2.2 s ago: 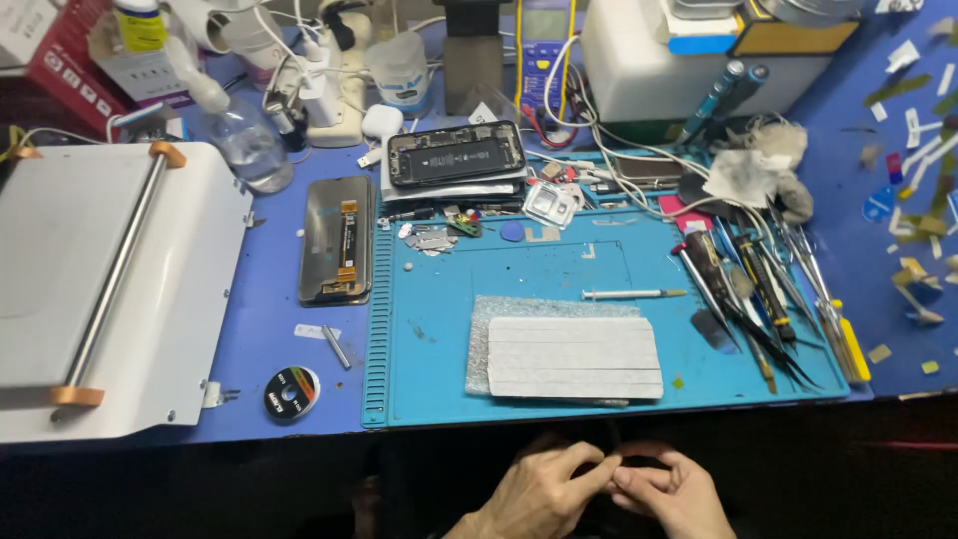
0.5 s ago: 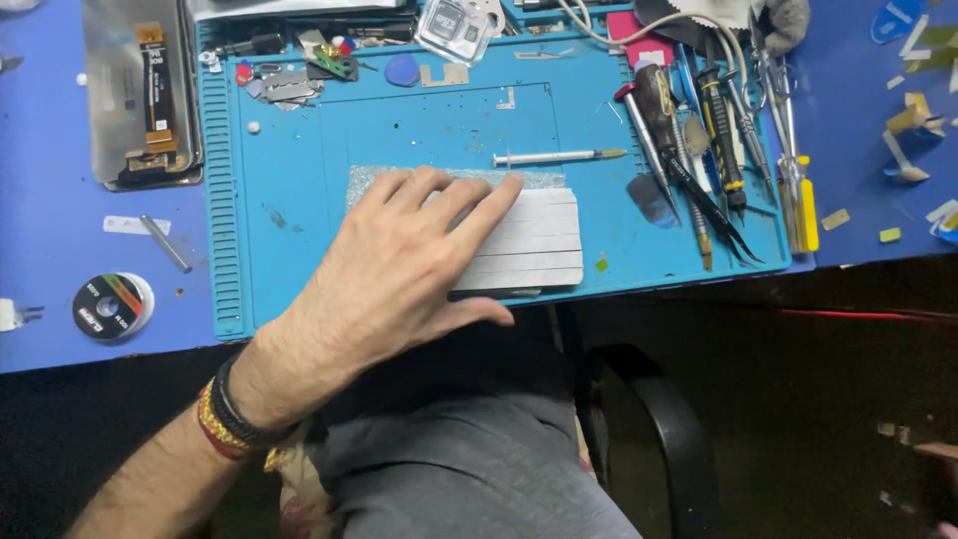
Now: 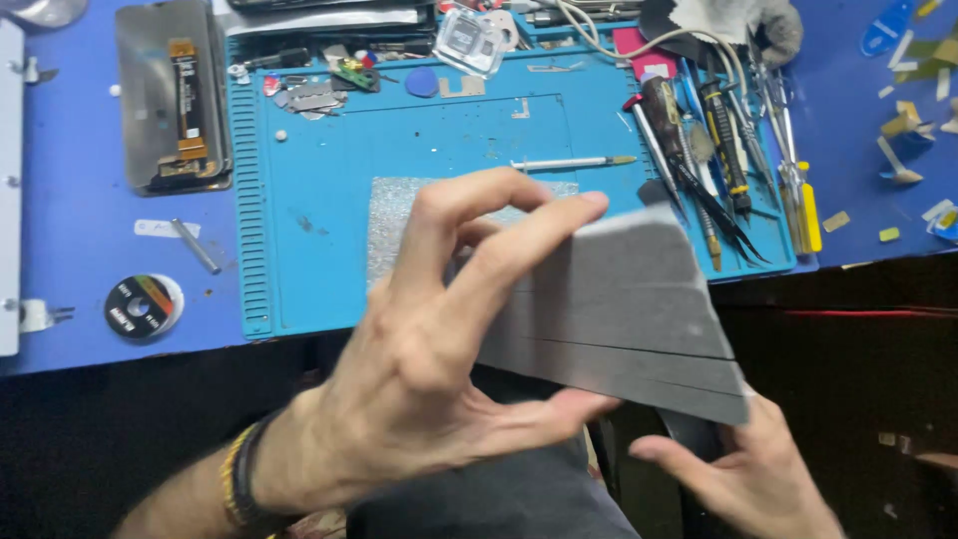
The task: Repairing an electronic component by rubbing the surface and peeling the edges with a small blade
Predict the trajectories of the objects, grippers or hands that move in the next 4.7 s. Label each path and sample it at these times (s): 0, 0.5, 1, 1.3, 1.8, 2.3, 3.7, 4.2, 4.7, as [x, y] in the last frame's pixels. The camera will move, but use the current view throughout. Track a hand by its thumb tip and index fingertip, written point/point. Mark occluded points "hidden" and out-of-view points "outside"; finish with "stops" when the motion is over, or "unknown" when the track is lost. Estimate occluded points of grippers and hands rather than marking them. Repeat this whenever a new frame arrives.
phone panel covered in white tape strips: [591, 311] [535, 230] [475, 257] [474, 262] stops
small rounded gray metal blade: hidden hidden hidden hidden hidden hidden hidden [637, 201] [520, 210]
left hand: [617, 383]/[580, 201] [365, 351]/[269, 250] [470, 333]/[442, 197] [464, 303]/[444, 185] [458, 316]/[433, 190] [455, 331]/[431, 208] [459, 313]/[415, 191] [397, 298]/[392, 257] [450, 271]/[463, 247]
right hand: [640, 454]/[660, 373] [556, 260]/[555, 214] [491, 254]/[482, 211] [507, 244]/[517, 190] [648, 267]/[654, 269] [735, 166]/[752, 139] [715, 103]/[717, 86] [630, 220]/[642, 181] [520, 209]/[532, 198]

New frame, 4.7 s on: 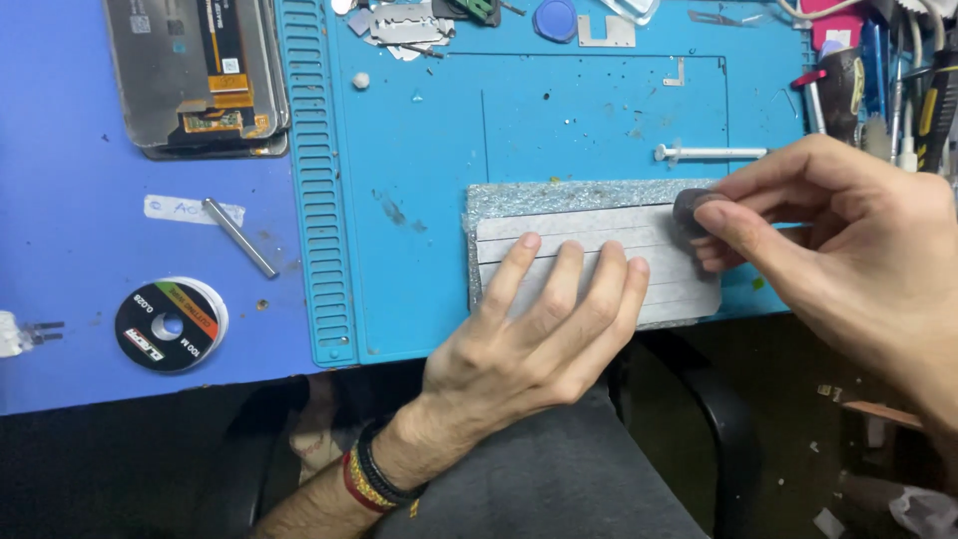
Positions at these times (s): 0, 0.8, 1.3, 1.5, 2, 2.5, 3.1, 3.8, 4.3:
small rounded gray metal blade: [695, 213] [680, 198] [636, 215] [766, 203] [626, 209] [738, 199] [559, 218] [551, 218] [558, 224]
left hand: [620, 294]/[636, 263] [622, 276]/[625, 266] [629, 267]/[633, 260] [627, 267]/[634, 258] [626, 272]/[639, 254] [618, 292]/[639, 277] [594, 326]/[611, 282] [582, 331]/[599, 282] [585, 328]/[605, 280]
right hand: [698, 212]/[713, 199] [683, 209]/[699, 189] [664, 215]/[676, 201] [749, 199]/[765, 189] [651, 205]/[666, 198] [735, 194]/[755, 184] [572, 212]/[591, 204] [550, 213]/[572, 208] [550, 219]/[568, 212]

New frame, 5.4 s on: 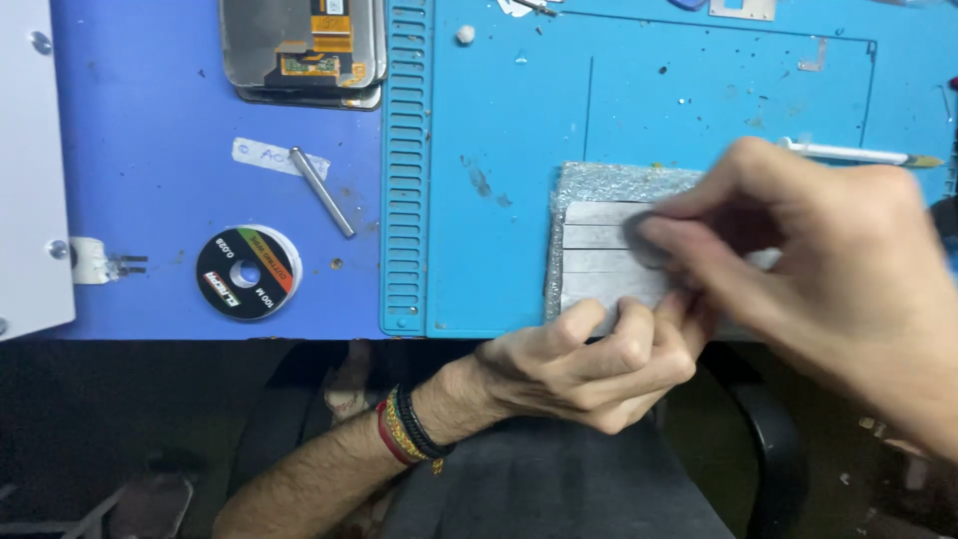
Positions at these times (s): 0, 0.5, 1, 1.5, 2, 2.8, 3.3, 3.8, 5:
small rounded gray metal blade: [647, 240] [746, 239] [646, 235] [827, 236] [703, 241] [784, 244] [822, 242] [727, 259] [839, 263]
left hand: [672, 339]/[691, 304] [682, 318]/[716, 300] [682, 334]/[679, 330] [678, 326]/[657, 348] [686, 329]/[678, 337] [688, 331]/[678, 340] [686, 329]/[674, 344] [686, 333]/[682, 337] [690, 333]/[693, 330]
right hand: [636, 238]/[668, 227] [724, 231]/[750, 227] [683, 236]/[720, 232] [825, 222]/[848, 216] [746, 229]/[782, 230] [804, 229]/[827, 231] [813, 239]/[838, 232] [765, 262]/[793, 254] [839, 253]/[866, 242]

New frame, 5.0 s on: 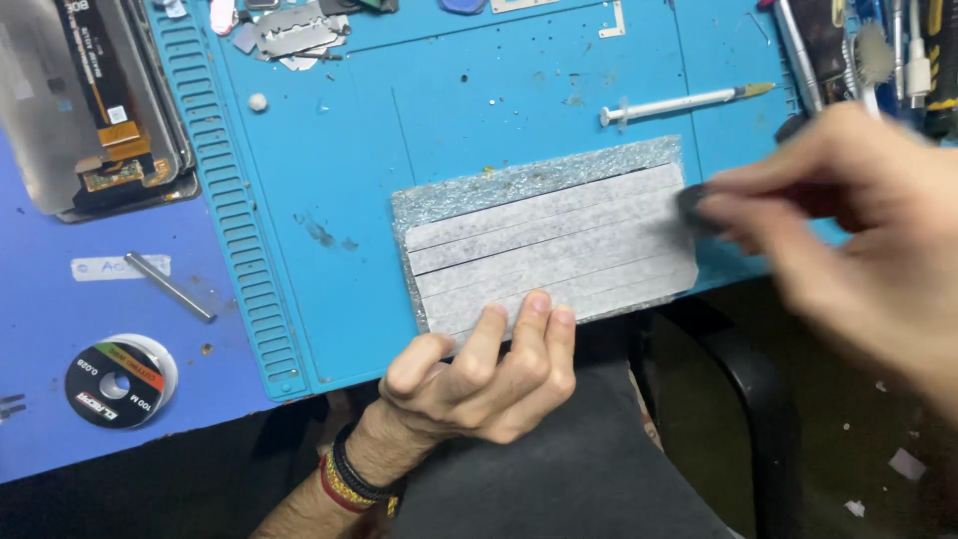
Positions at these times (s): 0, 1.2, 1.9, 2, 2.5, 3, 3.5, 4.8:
small rounded gray metal blade: [698, 210] [681, 196] [677, 199] [598, 231] [562, 253] [533, 254] [497, 262] [433, 285]
left hand: [554, 322]/[562, 317] [552, 328]/[556, 327] [537, 337]/[540, 339] [522, 351]/[539, 339] [506, 328]/[525, 348] [503, 340]/[519, 362] [507, 348]/[521, 354] [520, 362]/[533, 354]
right hand: [696, 200]/[714, 184] [674, 198]/[698, 185] [663, 193]/[680, 180] [600, 228]/[612, 209] [565, 246]/[577, 233] [526, 247]/[540, 239] [492, 256]/[507, 250] [458, 273]/[479, 261]

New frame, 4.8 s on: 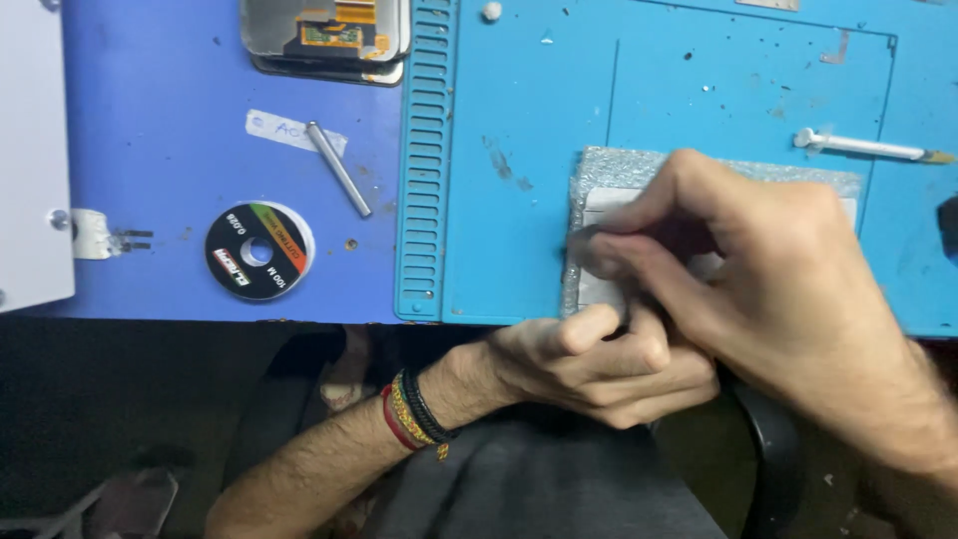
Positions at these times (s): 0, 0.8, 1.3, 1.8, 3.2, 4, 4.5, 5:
small rounded gray metal blade: [588, 250] [773, 253] [859, 265] [718, 267] [736, 269] [607, 264] [610, 262] [657, 250]
left hand: [688, 346]/[676, 344] [703, 341]/[705, 326] [712, 336]/[716, 325] [717, 338]/[722, 319] [691, 338]/[691, 339] [669, 373]/[658, 359] [670, 369]/[657, 361] [682, 350]/[665, 355]
right hand: [622, 245]/[651, 239] [774, 253]/[807, 239] [836, 257]/[856, 254] [762, 269]/[792, 263] [714, 269]/[742, 265] [639, 268]/[670, 255] [638, 261]/[669, 254] [655, 243]/[683, 243]

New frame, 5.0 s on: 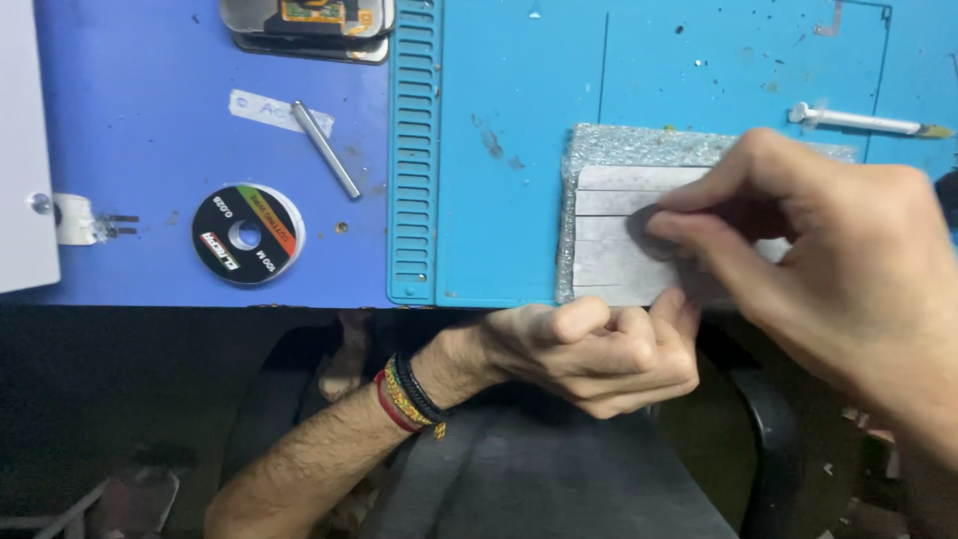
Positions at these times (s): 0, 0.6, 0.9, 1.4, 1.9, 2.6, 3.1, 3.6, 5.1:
small rounded gray metal blade: [650, 231] [565, 243] [713, 245] [634, 238] [940, 267] [878, 266] [752, 269] [913, 271] [780, 297]
left hand: [675, 328]/[658, 335] [679, 354]/[652, 348] [689, 337]/[681, 325] [689, 325]/[693, 312] [692, 325]/[698, 312] [692, 324]/[701, 311] [690, 322]/[698, 311] [728, 360]/[728, 327] [660, 358]/[661, 346]
right hand: [647, 225]/[675, 223] [596, 255]/[629, 241] [718, 252]/[745, 242] [682, 248]/[714, 237] [898, 253]/[933, 260] [850, 265]/[884, 269] [782, 280]/[819, 275] [889, 295]/[898, 285] [802, 295]/[841, 297]

